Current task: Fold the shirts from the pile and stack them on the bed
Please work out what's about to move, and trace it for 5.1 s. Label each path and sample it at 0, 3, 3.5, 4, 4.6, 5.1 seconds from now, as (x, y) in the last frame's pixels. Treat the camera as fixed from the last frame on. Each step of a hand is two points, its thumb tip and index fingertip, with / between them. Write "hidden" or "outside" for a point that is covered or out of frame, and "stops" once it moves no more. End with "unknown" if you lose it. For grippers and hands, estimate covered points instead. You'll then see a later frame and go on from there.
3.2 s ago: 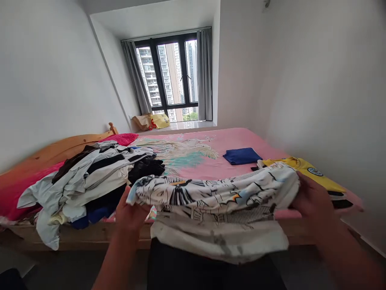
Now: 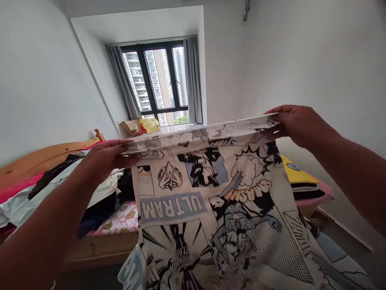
white comic-print T-shirt: (214, 217) (209, 189) (211, 190) (211, 190) (210, 193) (211, 194)
left hand: (133, 145)/(134, 143) (182, 217)/(184, 222) unknown
right hand: (273, 115)/(266, 115) (260, 206)/(264, 207) (263, 209)/(267, 217) (259, 205)/(260, 210) (263, 216)/(264, 220) (251, 182)/(257, 182)

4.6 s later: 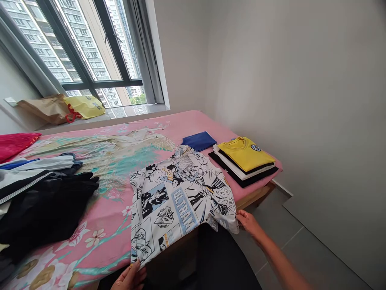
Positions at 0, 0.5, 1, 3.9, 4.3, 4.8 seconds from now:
white comic-print T-shirt: (177, 200) (178, 201) (179, 201) (163, 206) (167, 206) (166, 207)
right hand: (236, 213)/(236, 216) (221, 175)/(226, 173) (214, 180)/(213, 174) (217, 220)/(215, 217) (229, 219)/(229, 215) (222, 200)/(211, 198)

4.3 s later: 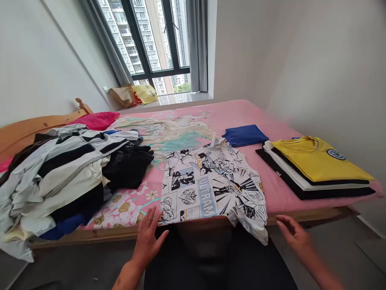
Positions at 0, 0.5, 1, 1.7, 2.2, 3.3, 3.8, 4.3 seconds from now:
white comic-print T-shirt: (208, 187) (207, 187) (206, 186) (205, 171) (208, 177) (208, 178) (206, 177) (204, 173)
left hand: (162, 227)/(162, 211) (154, 210)/(165, 206) (158, 211)/(168, 205) (167, 187)/(163, 196) (163, 198)/(159, 207) (180, 200)/(186, 196) (181, 207)/(178, 193) (201, 190)/(202, 185)
right hand: (277, 221)/(275, 218) (268, 199)/(255, 194) (259, 200)/(251, 194) (249, 176)/(253, 183) (255, 187)/(260, 194) (235, 193)/(231, 190) (233, 202)/(233, 188) (241, 181)/(234, 176)

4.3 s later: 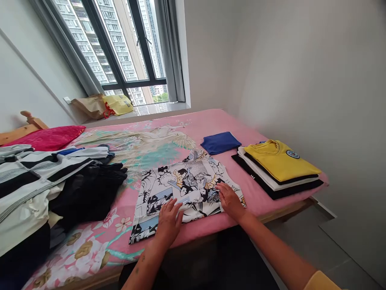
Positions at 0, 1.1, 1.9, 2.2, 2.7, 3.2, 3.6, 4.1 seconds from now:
left hand: (181, 211)/(182, 204) (196, 186)/(195, 188) (198, 189)/(195, 188) (195, 189)/(195, 186) (193, 188)/(195, 185) (160, 226)/(165, 215) (139, 231)/(141, 219) (137, 229)/(139, 222)
right hand: (221, 193)/(215, 188) (220, 193)/(215, 186) (217, 176)/(219, 178) (218, 175)/(218, 175) (203, 198)/(200, 191) (201, 201)/(201, 192) (229, 204)/(229, 195) (238, 201)/(242, 207)

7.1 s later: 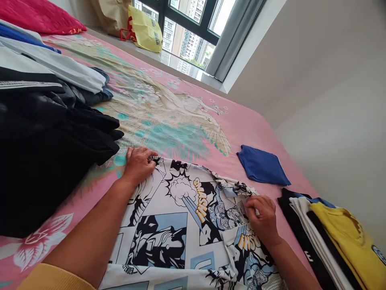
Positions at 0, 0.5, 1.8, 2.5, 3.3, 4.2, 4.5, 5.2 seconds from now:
white comic-print T-shirt: (190, 230) (191, 230) (192, 232) (192, 231) (193, 230) (193, 232) (193, 233) (214, 259)
left hand: (152, 161)/(158, 157) (152, 160)/(157, 157) (153, 160)/(156, 158) (152, 159)/(156, 158) (152, 159)/(156, 158) (153, 159)/(156, 158) (153, 160)/(156, 159) (141, 175)/(145, 175)
right hand: (251, 203)/(248, 205) (235, 194)/(236, 188) (250, 201)/(243, 196) (242, 202)/(237, 196) (251, 199)/(248, 194) (260, 205)/(257, 201) (252, 215)/(243, 198) (281, 202)/(270, 198)

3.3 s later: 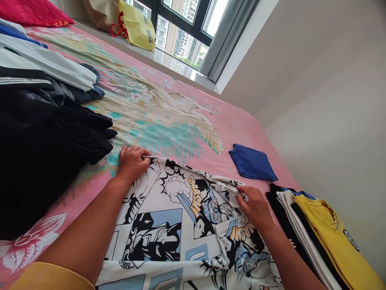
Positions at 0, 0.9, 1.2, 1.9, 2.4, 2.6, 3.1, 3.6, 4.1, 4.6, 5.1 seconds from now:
white comic-print T-shirt: (187, 226) (187, 227) (187, 228) (207, 250) (209, 255) (209, 252) (210, 251) (209, 246) (206, 249) (215, 260) (212, 256)
left hand: (146, 159)/(150, 157) (147, 158)/(150, 158) (147, 159)/(150, 158) (135, 174)/(140, 174) (121, 227)/(133, 226) (121, 226)/(132, 222) (240, 279)/(235, 244) (200, 214)/(191, 200) (131, 198)/(122, 205) (124, 282)/(134, 262) outside/(221, 280)
right hand: (241, 194)/(239, 190) (249, 199)/(247, 196) (242, 209)/(234, 193) (267, 195)/(258, 192) (267, 233)/(257, 229) (266, 234)/(256, 226) (272, 228)/(263, 222) (266, 235)/(256, 231) (264, 243)/(256, 228) (274, 275)/(266, 273) (271, 248)/(269, 234)

